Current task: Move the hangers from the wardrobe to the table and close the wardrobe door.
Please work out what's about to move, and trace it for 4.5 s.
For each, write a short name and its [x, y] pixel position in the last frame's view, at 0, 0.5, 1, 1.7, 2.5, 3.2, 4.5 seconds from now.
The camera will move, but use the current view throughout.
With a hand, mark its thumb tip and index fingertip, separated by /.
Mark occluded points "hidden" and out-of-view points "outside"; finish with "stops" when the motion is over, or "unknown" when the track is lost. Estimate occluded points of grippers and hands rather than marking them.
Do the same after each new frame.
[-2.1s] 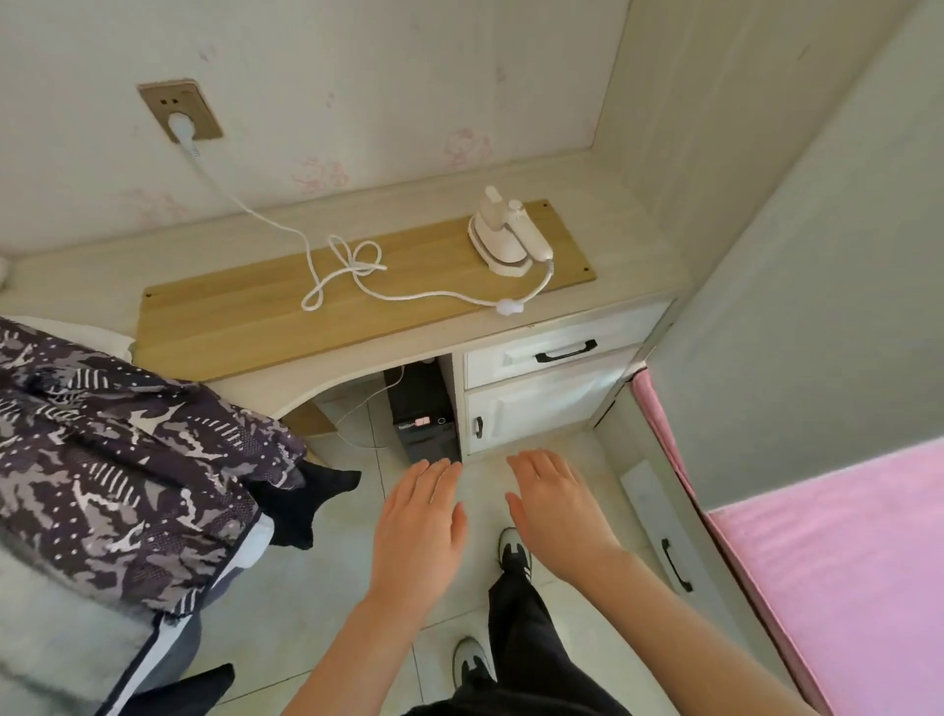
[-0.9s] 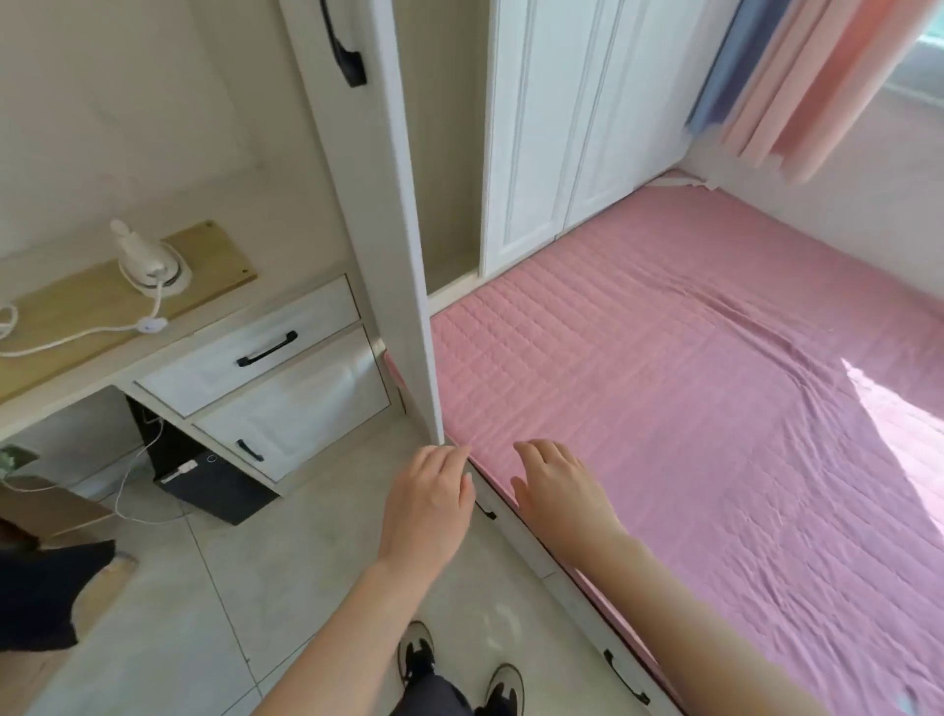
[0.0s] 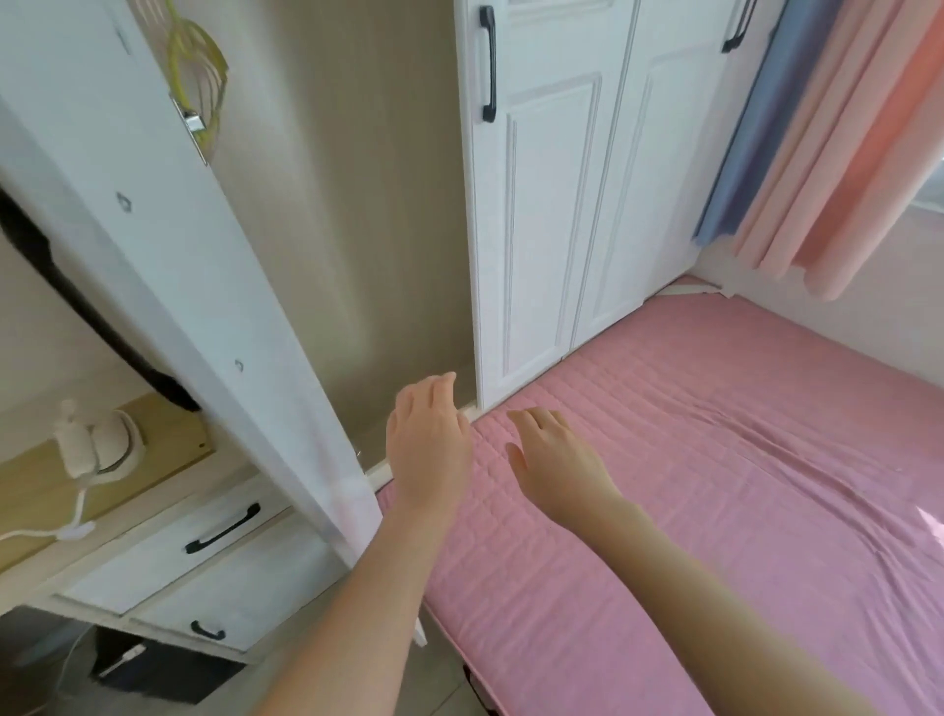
bunch of pink and yellow hangers: [195, 74] [195, 74] [195, 74] [194, 41] [213, 75] [223, 77] [395, 191]
left hand: [447, 416]/[446, 381] [368, 244]/[364, 214] [254, 141]/[248, 103] [205, 77]/[162, 78] [220, 93]/[214, 94] [225, 95]/[227, 85] [390, 222]/[395, 210]
right hand: [510, 442]/[510, 414] [454, 263]/[450, 251] [364, 147]/[363, 144] [289, 78]/[293, 79] [230, 69]/[242, 86] [253, 78]/[250, 89] [427, 167]/[433, 194]

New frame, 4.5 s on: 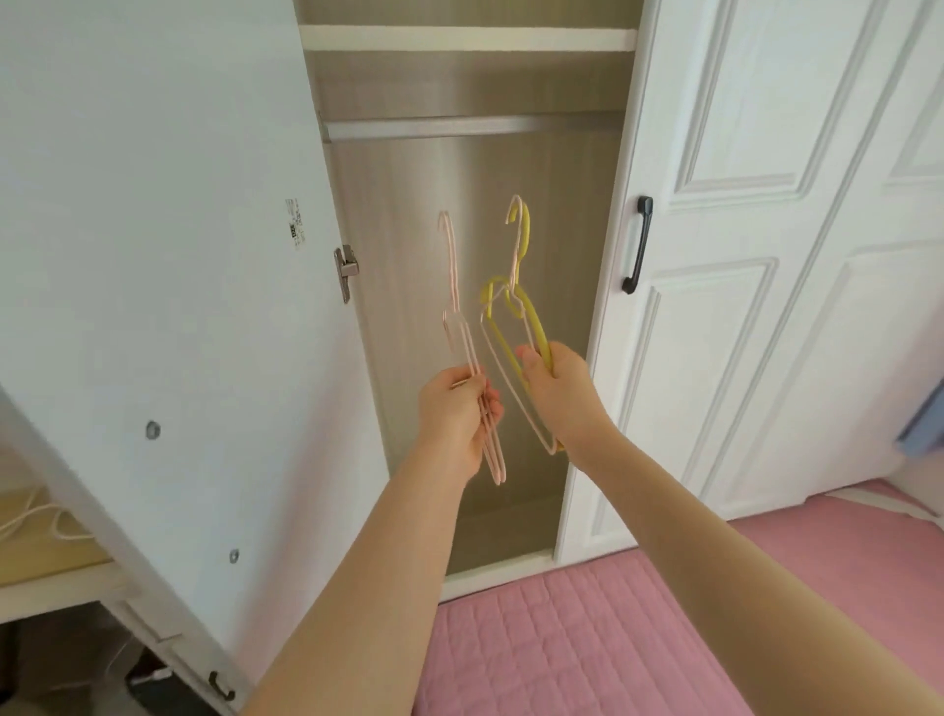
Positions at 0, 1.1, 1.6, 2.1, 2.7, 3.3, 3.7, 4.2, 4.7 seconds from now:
bunch of pink and yellow hangers: [497, 351] outside outside outside outside outside outside [172, 606] [199, 509]
left hand: [480, 384]/[489, 372] outside outside outside outside outside outside [188, 567]/[197, 564] [222, 475]/[226, 477]
right hand: [530, 344]/[529, 370] outside outside unknown

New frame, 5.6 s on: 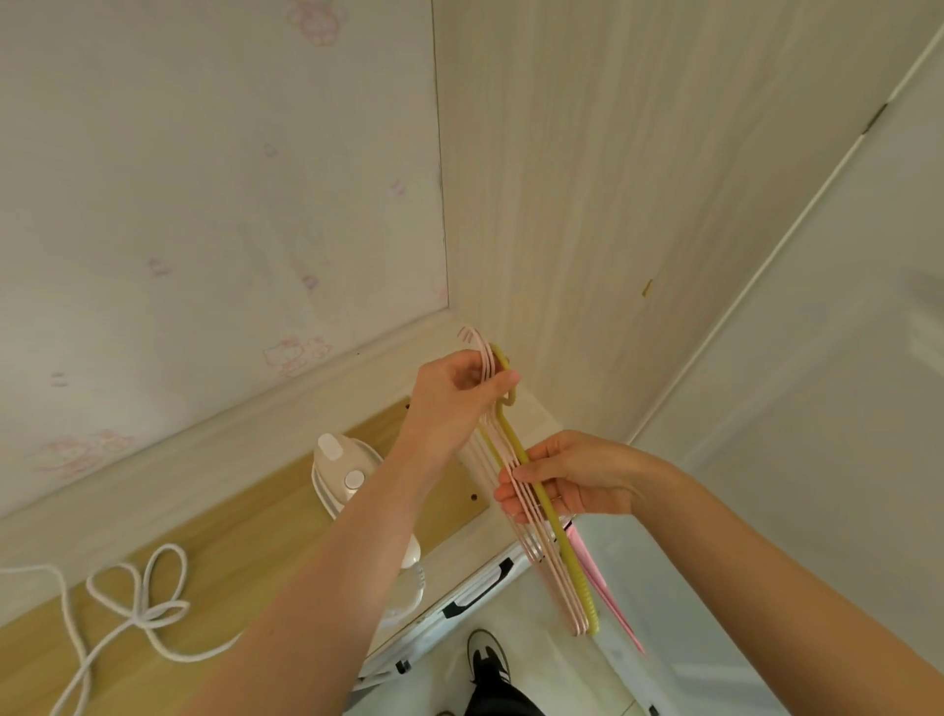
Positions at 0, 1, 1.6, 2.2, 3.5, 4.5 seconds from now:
bunch of pink and yellow hangers: [519, 469] [499, 394] [503, 398] [504, 405] [518, 433] [518, 433]
left hand: [516, 373]/[512, 371] [445, 368]/[462, 366] [443, 433]/[440, 431] [435, 447]/[423, 453] [503, 583]/[515, 533] outside
right hand: [512, 481]/[497, 489] [517, 430]/[517, 434] [523, 440]/[518, 444] [499, 452]/[505, 447] [574, 592]/[580, 551] outside

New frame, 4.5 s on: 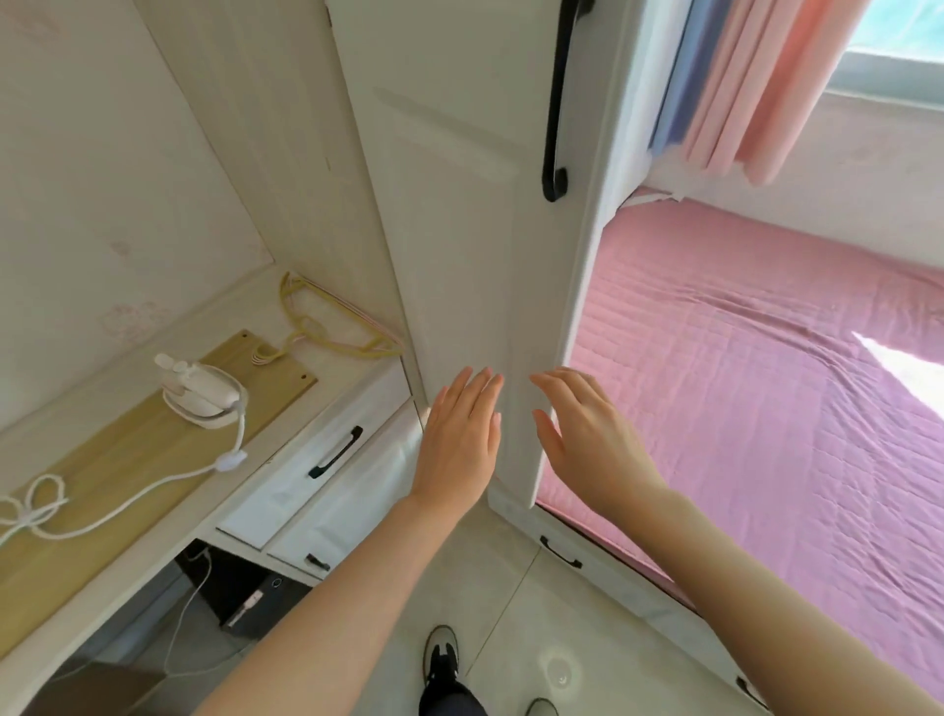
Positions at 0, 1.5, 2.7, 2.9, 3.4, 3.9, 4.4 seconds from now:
white wardrobe door with black handle: [479, 192] [503, 107] [412, 59] [402, 51] [393, 41] [367, 51] [357, 49]
left hand: [492, 409]/[494, 378] [593, 252]/[580, 195] [534, 184]/[551, 125] [517, 158]/[530, 101] [479, 98]/[473, 40] [463, 102]/[461, 47] [457, 100]/[455, 45]
right hand: [539, 413]/[537, 378] [627, 233]/[630, 225] [568, 132]/[582, 105] [557, 124]/[576, 84] [515, 125]/[531, 59] [487, 122]/[495, 56] [478, 125]/[483, 59]

